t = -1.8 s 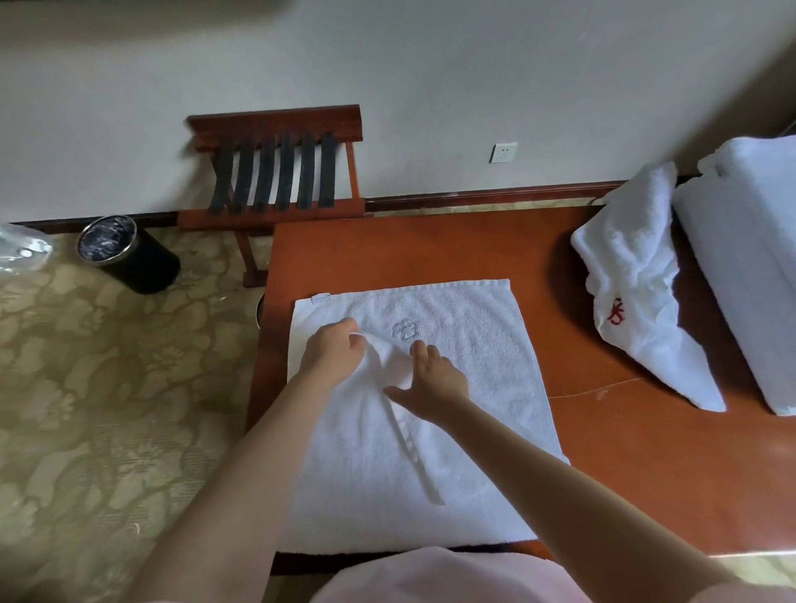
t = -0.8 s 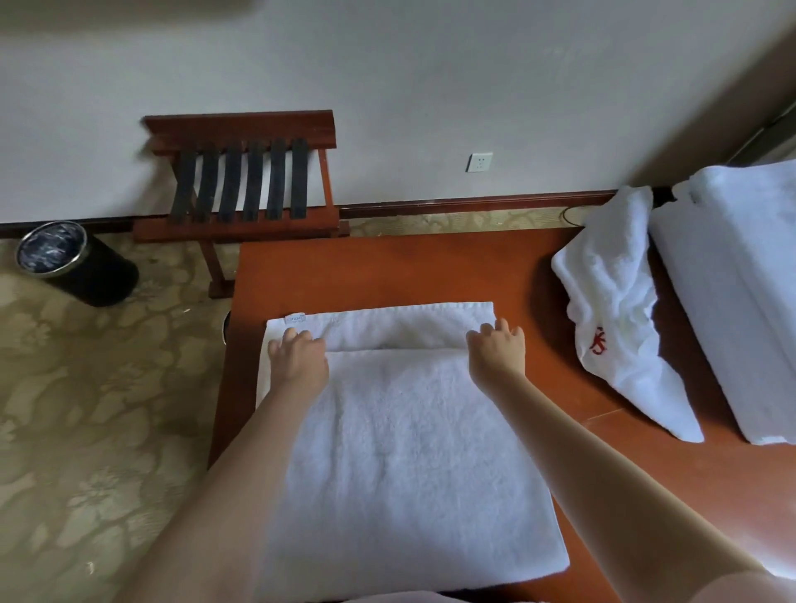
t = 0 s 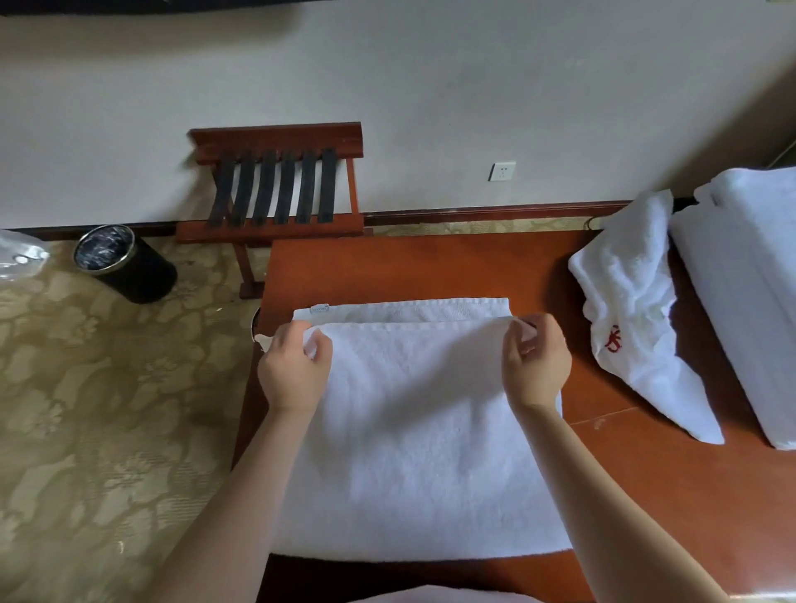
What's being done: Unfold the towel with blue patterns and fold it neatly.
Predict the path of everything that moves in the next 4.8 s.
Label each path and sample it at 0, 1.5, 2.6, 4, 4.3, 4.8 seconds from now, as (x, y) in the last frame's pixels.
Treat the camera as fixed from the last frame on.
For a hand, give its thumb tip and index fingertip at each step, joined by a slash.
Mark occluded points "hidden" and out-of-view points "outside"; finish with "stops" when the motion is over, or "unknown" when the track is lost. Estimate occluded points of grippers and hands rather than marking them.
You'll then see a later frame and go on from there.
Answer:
white towel with blue-purple flower: (417, 429) (400, 383) (413, 380) (400, 392) (403, 392) (408, 400)
left hand: (310, 334)/(309, 343) (448, 325)/(430, 300) (430, 311)/(419, 303) (326, 324)/(328, 305) (336, 309)/(330, 306) (309, 324)/(314, 315)
right hand: (520, 326)/(518, 325) (496, 301)/(498, 301) (469, 311)/(467, 295) (413, 305)/(419, 290) (405, 301)/(415, 290) (447, 298)/(456, 297)

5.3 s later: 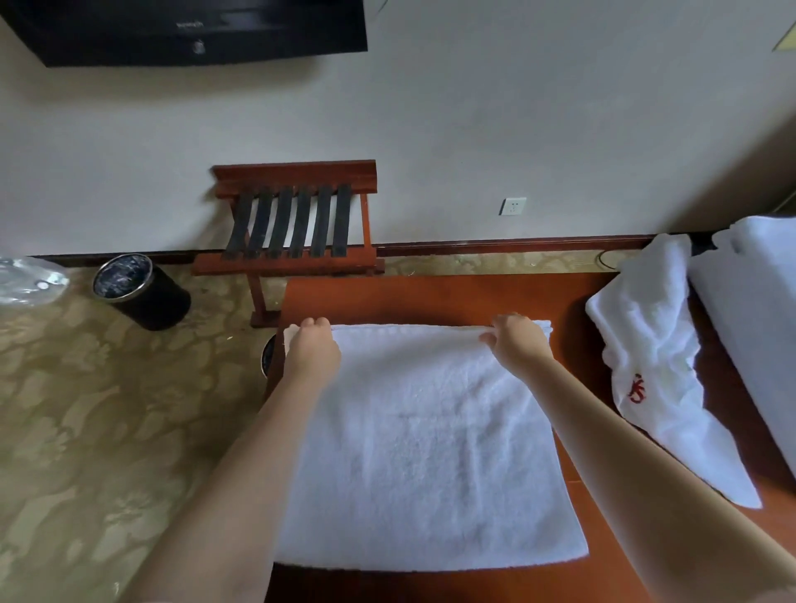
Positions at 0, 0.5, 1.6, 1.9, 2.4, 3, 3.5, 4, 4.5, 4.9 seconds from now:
white towel with blue-purple flower: (425, 441) (418, 388) (411, 421) (411, 421) (413, 422) (415, 424) (414, 430) stops
left hand: (319, 338)/(322, 333) (297, 309)/(302, 302) (306, 473)/(308, 464) (346, 476)/(362, 463) (400, 467)/(395, 449) (389, 402)/(390, 399) (402, 417)/(392, 382) (379, 417)/(375, 394) (328, 425)/(318, 395) (370, 419)/(373, 386)
right hand: (484, 331)/(498, 339) (496, 301)/(499, 308) (500, 472)/(494, 462) (504, 504)/(493, 479) (463, 491)/(445, 485) (452, 402)/(439, 385) (465, 417)/(484, 386) (394, 418)/(396, 390) (387, 423)/(392, 394) (428, 424)/(430, 397)

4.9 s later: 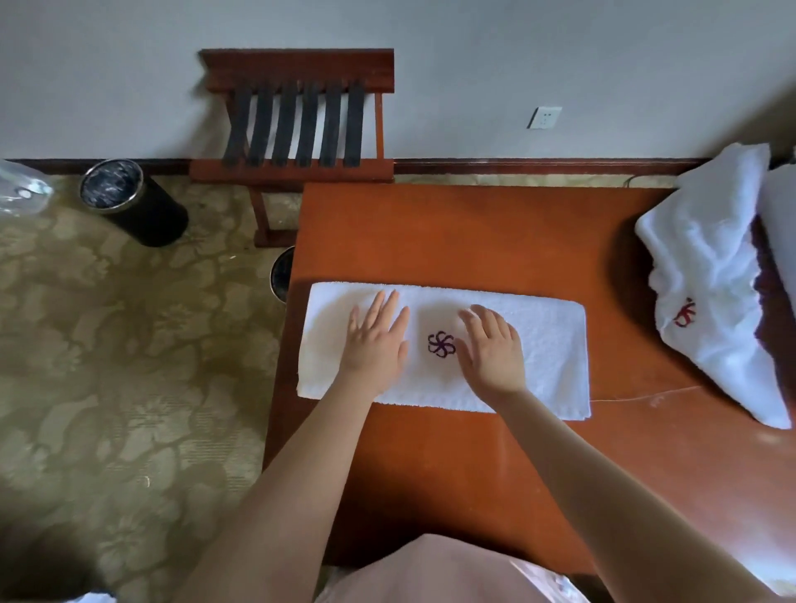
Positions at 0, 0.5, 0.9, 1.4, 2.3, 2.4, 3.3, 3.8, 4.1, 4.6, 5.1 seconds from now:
white towel with blue-purple flower: (443, 347) (433, 349) (430, 345) (420, 347) (424, 350) (429, 348) (644, 287) outside outside outside outside
left hand: (401, 336)/(403, 303) (479, 363)/(479, 325) (471, 363)/(477, 328) (363, 337)/(347, 316) (349, 342)/(343, 310) (352, 336)/(344, 305) (550, 274)/(539, 222) outside outside outside outside
right hand: (462, 342)/(464, 316) (539, 365)/(568, 334) (543, 363)/(548, 325) (478, 328)/(453, 302) (494, 329)/(481, 313) (506, 334)/(494, 314) (749, 284)/(759, 249) outside outside outside outside

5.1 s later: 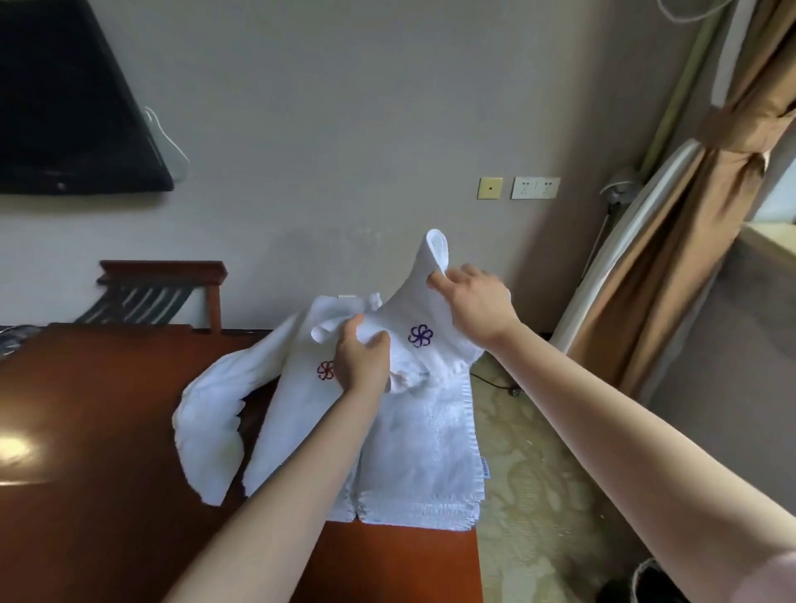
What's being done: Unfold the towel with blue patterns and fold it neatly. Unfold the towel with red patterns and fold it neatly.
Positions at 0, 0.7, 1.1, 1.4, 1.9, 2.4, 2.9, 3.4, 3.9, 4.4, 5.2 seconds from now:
white towel with blue-purple flower: (418, 333) (409, 385) (415, 387) (420, 383) (422, 381) (421, 397) (419, 401) (419, 384) stops
left hand: (376, 331)/(369, 319) (417, 460)/(384, 442) (386, 347)/(361, 321) (400, 294)/(378, 258) (401, 272)/(400, 270) (400, 297)/(391, 298) (394, 315)/(368, 313) (383, 379)/(358, 381) (392, 416)/(368, 419) (394, 427)/(356, 404) (383, 390)/(384, 391)
right hand: (461, 297)/(436, 279) (422, 322)/(398, 316) (430, 311)/(393, 291) (446, 302)/(414, 267) (441, 277)/(454, 278) (447, 306)/(457, 313) (443, 320)/(466, 322) (433, 384)/(465, 374) (435, 427)/(454, 415) (447, 432)/(480, 407) (431, 406)/(435, 385)

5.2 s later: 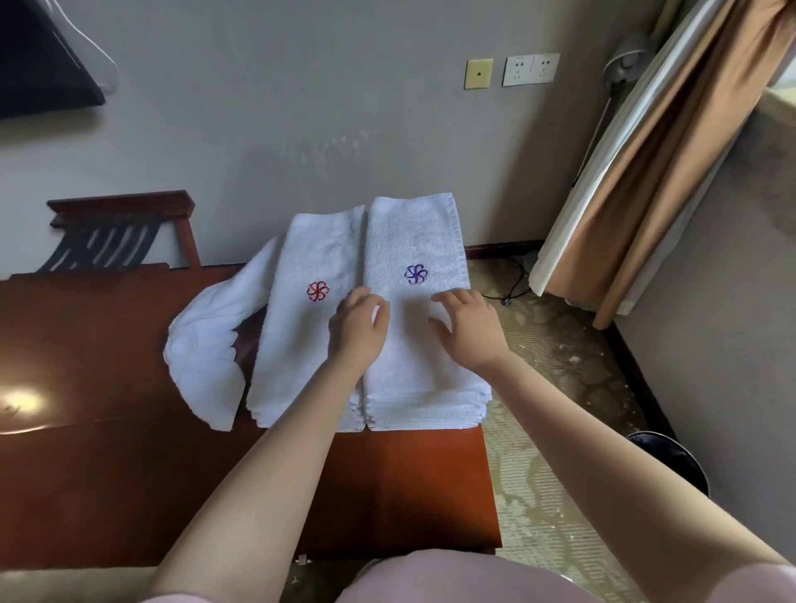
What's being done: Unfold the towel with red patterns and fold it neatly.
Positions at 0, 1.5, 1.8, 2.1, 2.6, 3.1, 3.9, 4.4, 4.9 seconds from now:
white towel with blue-purple flower: (418, 292) (427, 272) stops
white towel with red flower: (209, 336) (209, 336) (209, 336) (214, 315) (230, 324) (100, 373) (31, 383) (15, 379) (6, 355)
left hand: (380, 305)/(381, 306) (103, 359)/(113, 360) (58, 350)/(72, 348) (42, 362)/(57, 361) (83, 344)/(95, 343) outside/(23, 343) outside outside outside
right hand: (432, 317)/(435, 295) (134, 338)/(141, 337) (128, 331)/(144, 317) (137, 350)/(162, 331) (161, 350)/(179, 336) (12, 369)/(46, 348) outside outside outside

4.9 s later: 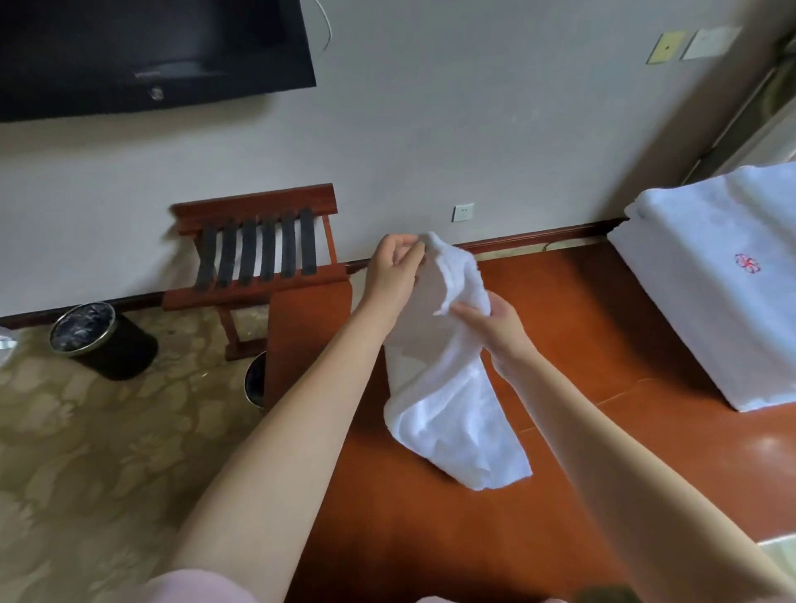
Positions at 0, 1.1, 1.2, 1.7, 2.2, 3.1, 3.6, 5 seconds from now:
white towel with red flower: (442, 367) (410, 387) (398, 386) (396, 390) (404, 385) (414, 387) (406, 361) (360, 141)
left hand: (419, 242)/(417, 243) (375, 428)/(376, 425) (382, 446)/(380, 435) (333, 425)/(326, 432) (341, 476)/(343, 460) (368, 439)/(366, 391) (355, 395)/(357, 373) outside
right hand: (450, 306)/(453, 306) (432, 416)/(440, 374) (420, 413)/(423, 370) (419, 398)/(430, 363) (453, 464)/(447, 449) (428, 460)/(432, 401) (430, 386)/(432, 373) outside

